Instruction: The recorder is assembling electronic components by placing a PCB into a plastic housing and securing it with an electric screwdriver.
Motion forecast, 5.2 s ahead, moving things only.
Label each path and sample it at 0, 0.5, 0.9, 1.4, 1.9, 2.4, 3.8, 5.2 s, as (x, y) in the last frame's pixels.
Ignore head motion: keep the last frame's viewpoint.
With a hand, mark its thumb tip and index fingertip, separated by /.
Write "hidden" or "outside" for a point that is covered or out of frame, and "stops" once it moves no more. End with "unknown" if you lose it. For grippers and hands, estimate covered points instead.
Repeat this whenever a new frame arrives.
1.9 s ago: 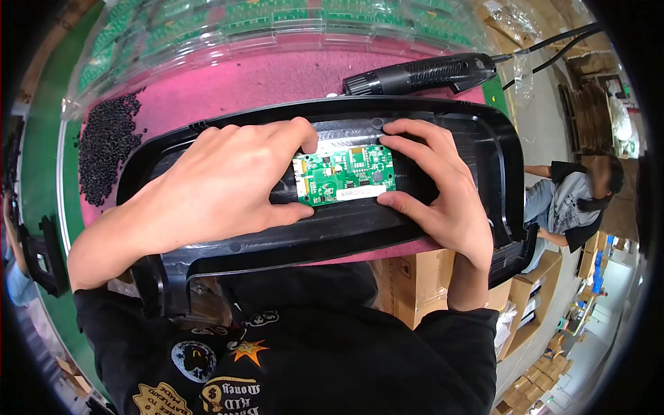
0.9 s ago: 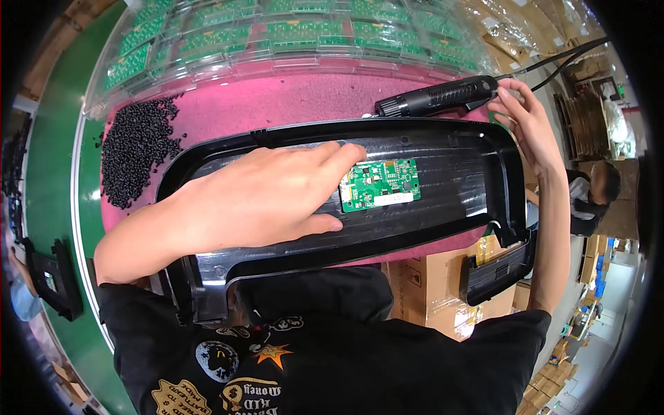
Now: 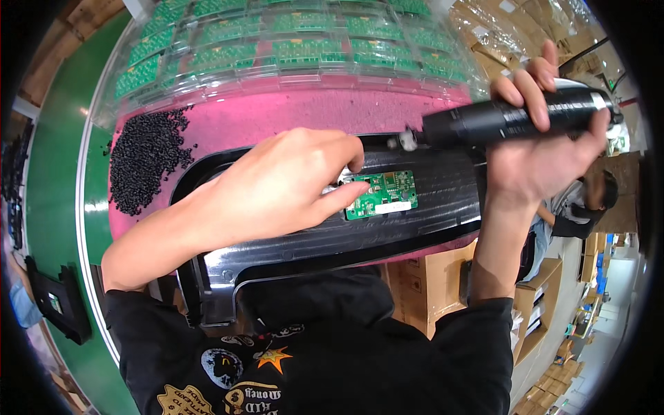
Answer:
black electric screwdriver: (508, 118) (506, 145) (510, 195) (504, 210) (509, 164) (485, 143) (475, 200) (397, 146)
left hand: (354, 189)/(353, 165) (357, 170)/(359, 151) (356, 179)/(359, 163) (360, 196)/(365, 175) (335, 211)/(337, 197) (327, 205)/(326, 198) (375, 205)/(393, 173) (328, 172)/(329, 155)
right hand: (604, 121)/(548, 45) (607, 167)/(569, 102) (614, 250)/(604, 193) (599, 295)/(595, 229) (599, 173)/(539, 106) (581, 141)/(504, 91) (608, 249)/(582, 141) (562, 215)/(422, 108)

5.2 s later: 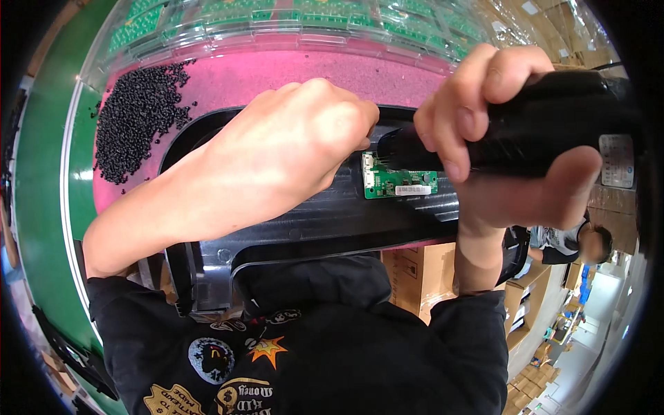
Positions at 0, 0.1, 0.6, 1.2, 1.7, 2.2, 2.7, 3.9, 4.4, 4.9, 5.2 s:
black electric screwdriver: (508, 130) (507, 124) (521, 166) (522, 195) (545, 195) (540, 190) (545, 198) (519, 213) (514, 213) (511, 211) (511, 201)
left hand: (352, 144)/(356, 125) (350, 143)/(354, 125) (357, 159)/(359, 143) (387, 172)/(393, 156) (358, 158)/(344, 160) (360, 169)/(361, 160) (353, 167)/(362, 155) (381, 179)/(392, 164) (380, 169)/(385, 162) (368, 159)/(374, 148) (367, 131)/(372, 120)
right hand: (611, 234)/(501, 90) (612, 218)/(487, 76) (636, 235)/(609, 145) (633, 266)/(620, 180) (611, 241)/(576, 158) (604, 256)/(564, 165) (616, 246)/(581, 171) (606, 304)/(616, 237) (592, 313)/(585, 206) (592, 313)/(551, 192) (594, 315)/(552, 175)

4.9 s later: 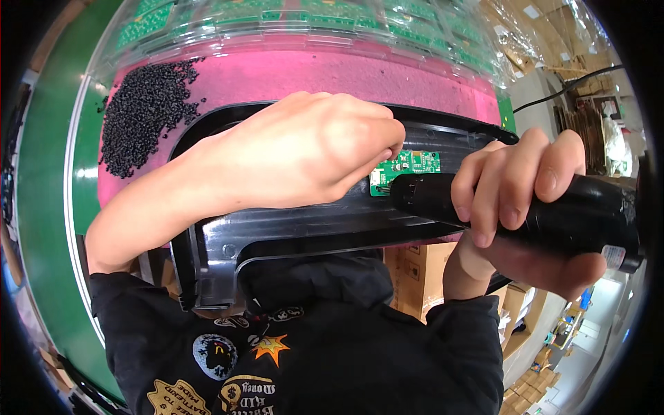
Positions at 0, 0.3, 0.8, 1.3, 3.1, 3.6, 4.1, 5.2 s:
black plastic housing: (348, 204) (348, 204) (348, 204) (343, 177) (27, 259) stops
green circuit board: (406, 167) (406, 167) (406, 167) (409, 173) (24, 267) stops
black electric screwdriver: (514, 207) (512, 198) (513, 200) (493, 116) (469, 96) stops
black plastic housing: (519, 277) (519, 277) (519, 277) (519, 277) (513, 257) (481, 114) (372, 157) (367, 201)
left hand: (374, 156)/(380, 146) (373, 128)/(378, 118) (371, 123)/(377, 112) (278, 131)/(274, 96) unknown
right hand: (597, 299)/(552, 183) (599, 300)/(552, 165) (569, 327)/(520, 170) (556, 104)/(536, 100) (519, 259)/(516, 256) (509, 274)/(513, 269) (487, 221)/(493, 209) outside

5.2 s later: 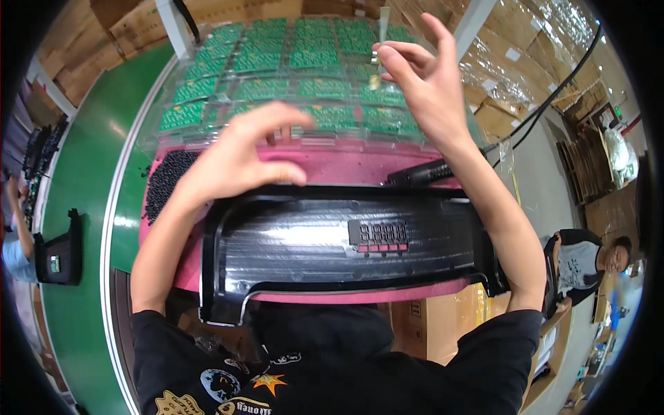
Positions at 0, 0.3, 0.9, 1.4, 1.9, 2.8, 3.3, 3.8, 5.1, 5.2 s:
black electric screwdriver: (425, 172) (425, 172) (425, 172) (425, 172) (425, 172) (435, 131) (496, 204) (495, 247) (492, 194) (490, 195)
green circuit board: (380, 52) (429, 162) (386, 236) (381, 239) stops
left hand: (303, 189)/(309, 131) (369, 209)/(386, 141) (355, 256)/(368, 216) (349, 259)/(362, 220) (338, 223)/(344, 179) (216, 159)/(219, 147) (383, 218)/(392, 206) (378, 222)/(385, 210) (323, 227)/(365, 227) (320, 228)/(362, 229)
right hand: (385, 53)/(416, 17) (438, 193)/(462, 99) (411, 257)/(420, 217) (407, 259)/(413, 222) (439, 245)/(454, 198) (448, 125)/(441, 114) (580, 198)/(543, 154) (585, 300)/(582, 236) (550, 199)/(485, 165) (550, 201)/(484, 164)

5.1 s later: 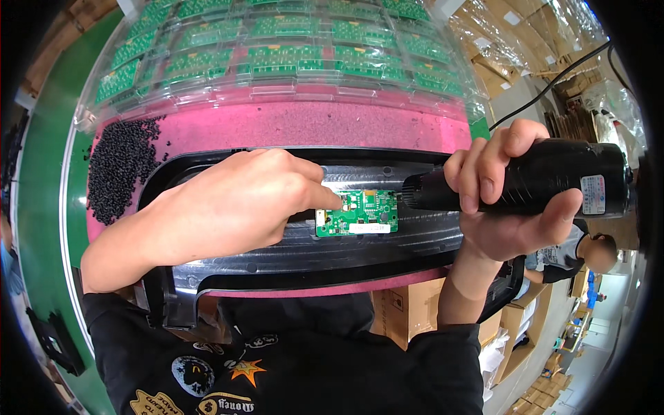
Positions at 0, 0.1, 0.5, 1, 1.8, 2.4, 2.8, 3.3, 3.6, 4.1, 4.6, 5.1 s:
black electric screwdriver: (519, 179) (516, 181) (516, 183) (510, 167) (511, 254) (505, 266) (484, 193) (460, 154) (454, 140) (504, 231) (497, 261) (459, 256)
left hand: (282, 202)/(336, 201) (279, 203)/(333, 202) (282, 205)/(330, 204) (269, 205)/(323, 200) (338, 213)/(362, 189) (339, 217)/(371, 192) (289, 189)/(314, 173) (292, 193)/(312, 170) (295, 192)/(319, 160) (339, 199)/(365, 169) (330, 191)/(360, 163) (318, 170)/(349, 144)
right hand: (593, 209)/(509, 136) (593, 212)/(509, 135) (591, 209)/(508, 136) (564, 178)/(482, 128) (605, 334)/(600, 250) (586, 374)/(598, 278) (598, 266)/(489, 127) (567, 172)/(417, 109) (558, 157)/(399, 105) (611, 325)/(607, 223) (595, 344)/(576, 235) (534, 361)/(475, 227)

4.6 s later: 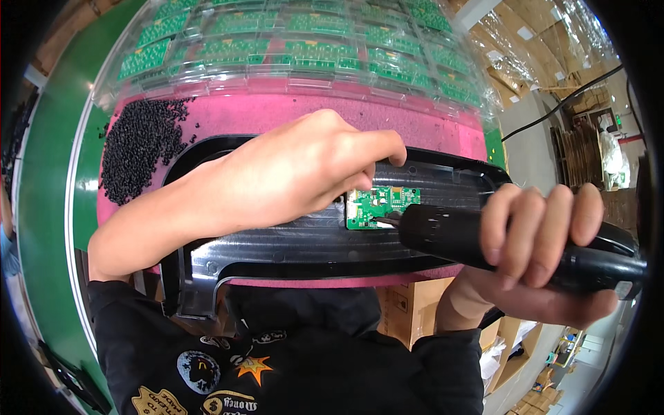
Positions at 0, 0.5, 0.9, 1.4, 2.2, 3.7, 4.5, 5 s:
black electric screwdriver: (519, 247) (487, 240) (486, 239) (477, 240) (510, 277) (465, 232) (532, 266) (553, 230)
left hand: (361, 183)/(392, 158) (349, 163)/(382, 139) (354, 177)/(369, 154) (370, 174)/(348, 162) (369, 233)/(369, 209) (361, 184)/(359, 170) (368, 216)/(368, 199) (360, 205)/(375, 175)
right hand: (606, 315)/(585, 222) (558, 329)/(506, 212) (553, 333)/(496, 208) (548, 333)/(497, 207) (567, 377)/(588, 295) (508, 308)/(433, 177) (590, 359)/(579, 239) (598, 279)/(546, 188)

